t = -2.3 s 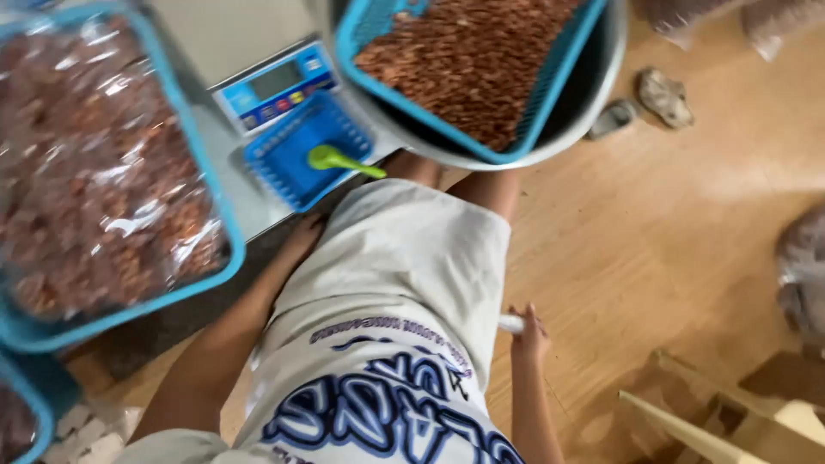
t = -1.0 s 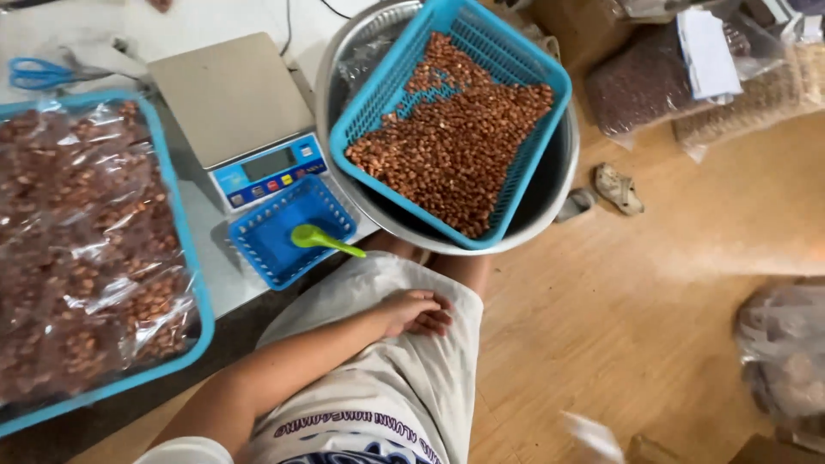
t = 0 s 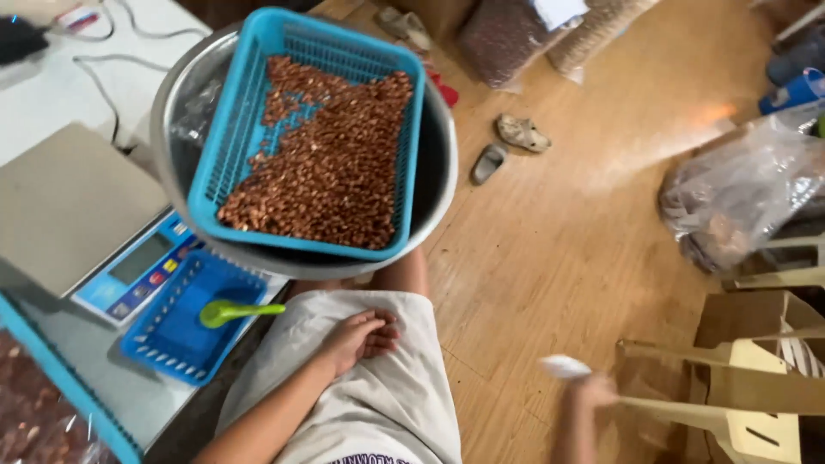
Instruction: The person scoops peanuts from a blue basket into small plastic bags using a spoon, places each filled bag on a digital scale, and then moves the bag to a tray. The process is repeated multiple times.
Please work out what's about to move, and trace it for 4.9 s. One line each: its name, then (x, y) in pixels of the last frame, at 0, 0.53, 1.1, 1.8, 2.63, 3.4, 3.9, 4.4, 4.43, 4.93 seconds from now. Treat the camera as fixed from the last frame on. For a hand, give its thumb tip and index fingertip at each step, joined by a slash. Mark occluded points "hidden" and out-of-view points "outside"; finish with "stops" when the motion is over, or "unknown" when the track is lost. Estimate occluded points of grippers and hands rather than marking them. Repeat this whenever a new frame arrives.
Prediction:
stack of small plastic bags: (566, 369) (454, 338) (405, 312) (552, 377) (545, 374) (565, 360) (626, 371) (493, 360) (486, 355) (400, 315)
left hand: (384, 319)/(393, 318) (446, 362)/(451, 317) (404, 318)/(405, 309) (407, 328)/(415, 333) (400, 327)/(411, 332) (401, 324)/(412, 330) (401, 322)/(411, 327) (436, 372)/(443, 326) (443, 378)/(451, 324) (400, 313)/(391, 295)
right hand: (576, 367)/(582, 376) (487, 311)/(470, 323) (408, 353)/(429, 302) (575, 392)/(595, 390) (550, 378)/(550, 387) (578, 389)/(612, 381) (661, 385)/(664, 381) (514, 340)/(514, 346) (507, 334)/(506, 338) (414, 316)/(432, 314)

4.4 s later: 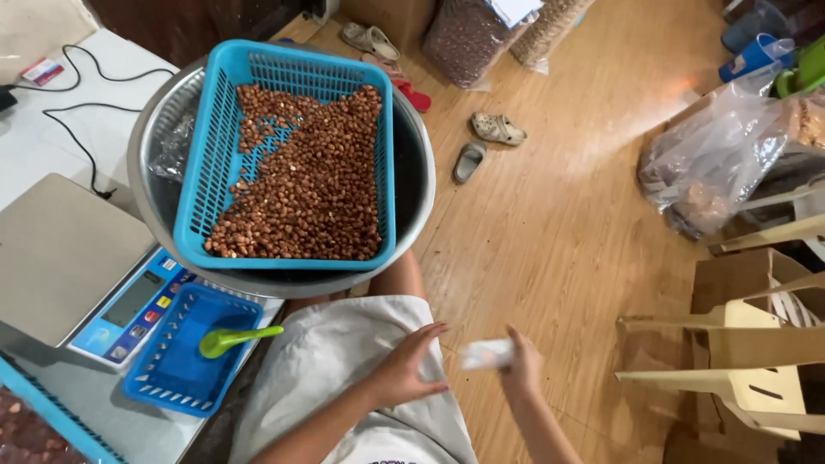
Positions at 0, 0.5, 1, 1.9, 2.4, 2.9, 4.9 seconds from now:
stack of small plastic bags: (487, 354) (396, 327) (389, 337) (453, 373) (475, 386) (579, 349) hidden
left hand: (445, 383)/(446, 329) (395, 325)/(385, 308) (392, 329)/(392, 320) (393, 344)/(403, 350) (392, 340)/(402, 347) (393, 339)/(404, 347) (349, 360)/(336, 328)
right hand: (505, 331)/(504, 335) (410, 326)/(427, 322) (385, 356)/(400, 300) (489, 391)/(491, 395) (508, 388)/(500, 381) (616, 364)/(611, 363) (277, 344)/(272, 333)

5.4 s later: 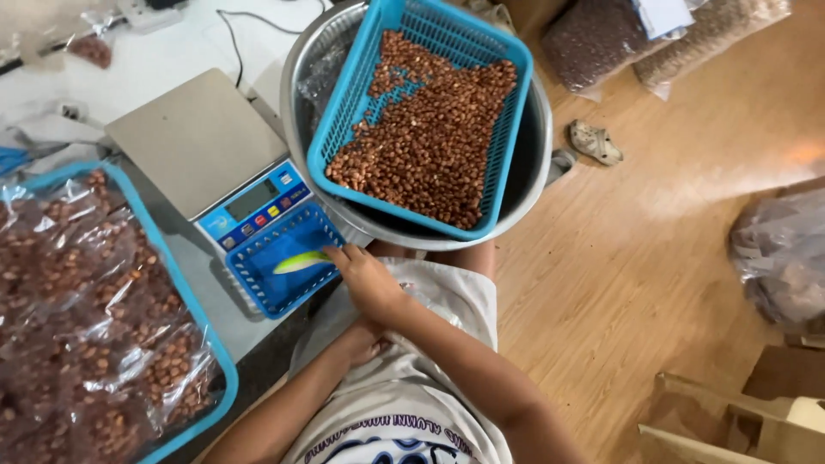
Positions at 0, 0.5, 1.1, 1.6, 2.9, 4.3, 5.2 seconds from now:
green plastic spoon: (304, 262) (531, 308) (482, 322) (479, 322) (461, 325) (332, 229) (295, 234)
stack of small plastic bags: hidden (423, 321) (423, 341) (424, 356) (412, 363) (326, 232) (291, 269)
small dark blue basket: (286, 259) (286, 259) (286, 259) (286, 259) (286, 259) (286, 259) (306, 254)
left hand: (401, 320)/(396, 312) (416, 318)/(412, 284) (422, 333)/(422, 314) (421, 332)/(418, 328) (445, 310)/(438, 320) (432, 314)/(439, 307) (428, 308)/(437, 304)
right hand: (349, 270)/(330, 251) (483, 316)/(480, 313) (448, 345)/(464, 353) (447, 353)/(463, 360) (436, 360)/(438, 357) (336, 259)/(350, 256) (291, 271)/(302, 265)

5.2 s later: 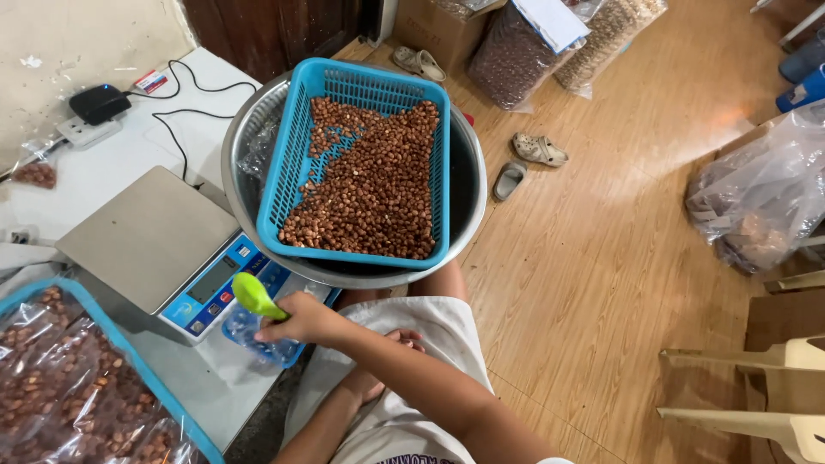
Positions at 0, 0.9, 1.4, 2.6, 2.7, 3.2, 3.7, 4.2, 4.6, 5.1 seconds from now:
green plastic spoon: (258, 299) (436, 322) (414, 330) (413, 327) (418, 325) (437, 316) (447, 308) (449, 306) (508, 238) (510, 223)
stack of small plastic bags: (262, 334) (301, 311) stops
blue basket of loose peanuts: (361, 166) (361, 166) (361, 166) (361, 166) (361, 166) (361, 166) (361, 166) (361, 166) (361, 166) (378, 178)
large metal basin: (355, 175) (355, 175) (355, 175) (355, 175) (355, 175) (355, 175) (355, 175) (355, 175) (355, 175) (378, 184)
clear plastic wrapper: hidden (413, 346) (404, 353) (402, 349) (408, 350) (411, 344) (414, 344) (414, 342) (375, 273) hidden
left hand: (405, 340)/(413, 333) (419, 359)/(418, 337) (413, 352)/(415, 341) (406, 351)/(409, 335) (404, 346)/(412, 333) (414, 349)/(419, 332) (410, 349)/(402, 347) (408, 351)/(408, 347) (364, 280)/(375, 253) (277, 187)/(291, 167)
right hand: (259, 336)/(271, 327) (431, 354)/(433, 350) (415, 361)/(417, 351) (416, 349)/(422, 350) (418, 347)/(425, 349) (420, 340)/(428, 334) (435, 323)/(435, 332) (436, 323)/(438, 334) (496, 239)/(491, 239) (489, 237)/(494, 231)

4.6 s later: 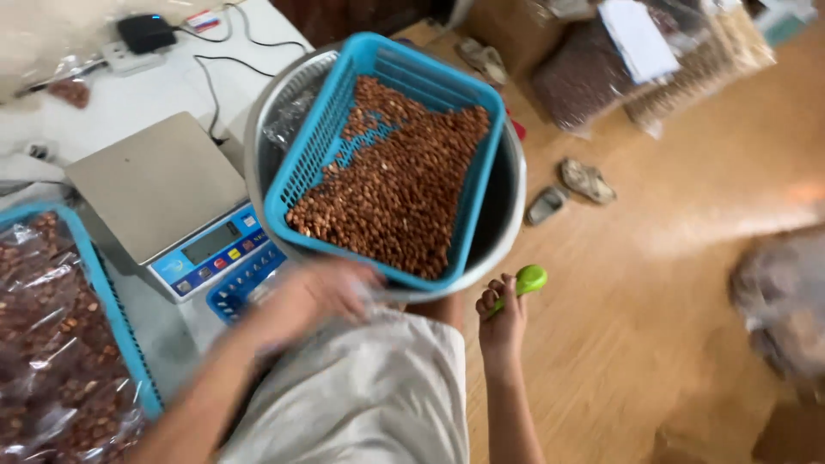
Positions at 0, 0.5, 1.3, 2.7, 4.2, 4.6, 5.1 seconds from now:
green plastic spoon: (523, 284) (530, 267) (570, 310) (653, 282) (592, 217) (579, 275) (589, 274)
blue basket of loose peanuts: (387, 164) (399, 186) (419, 253) (446, 270) (439, 274) (430, 272) (444, 217)
large metal basin: (385, 170) (398, 192) (415, 251) (409, 246) stops
left hand: (350, 301)/(370, 275) (291, 171)/(311, 152) (360, 238)/(342, 189) (328, 258)/(332, 202) (323, 252)/(339, 201) (331, 282)/(341, 245) (338, 243)/(332, 218)
right hand: (511, 281)/(505, 279) (504, 275)/(511, 271) (533, 309)/(527, 303) (595, 277)/(569, 270) (539, 239)/(534, 217) (524, 310)/(533, 279) (526, 285)/(533, 276)

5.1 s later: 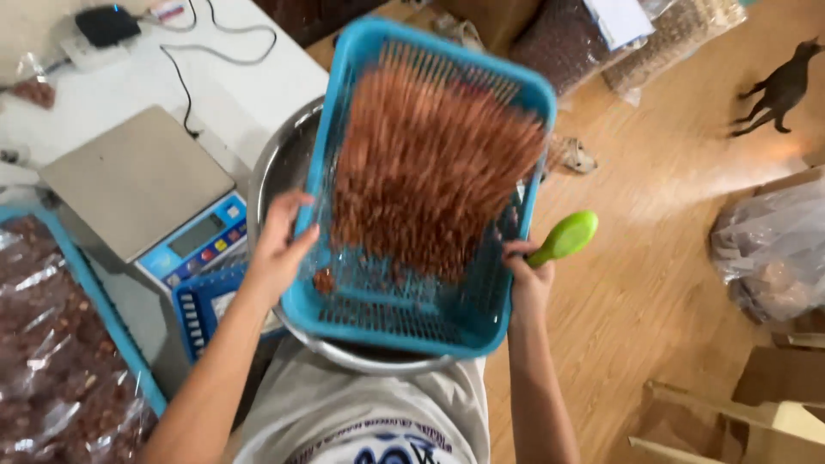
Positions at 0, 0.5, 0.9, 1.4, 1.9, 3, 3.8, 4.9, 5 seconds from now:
green plastic spoon: (563, 240) (595, 243) (577, 246) (560, 236) (523, 241) (412, 253) (366, 270) (433, 233) (415, 233)
blue basket of loose peanuts: (419, 193) (433, 159) (419, 174) (408, 207) (402, 219) stops
small clear plastic bag: hidden hidden hidden hidden hidden hidden (278, 262) (169, 199) (164, 198)
left hand: (314, 225)/(306, 201) (306, 221)/(287, 202) (304, 236)/(284, 219) (308, 235)/(294, 220) (320, 256)/(330, 228) (258, 321)/(259, 291) (269, 265)/(261, 252) (141, 177)/(141, 175) (138, 182)/(133, 175)
right hand: (504, 255)/(511, 246) (519, 248)/(527, 239) (504, 253)/(512, 252) (497, 251)/(502, 249) (485, 263)/(485, 254) (428, 236)/(432, 235) (376, 253)/(381, 245) (451, 251)/(437, 234) (435, 258)/(424, 246)

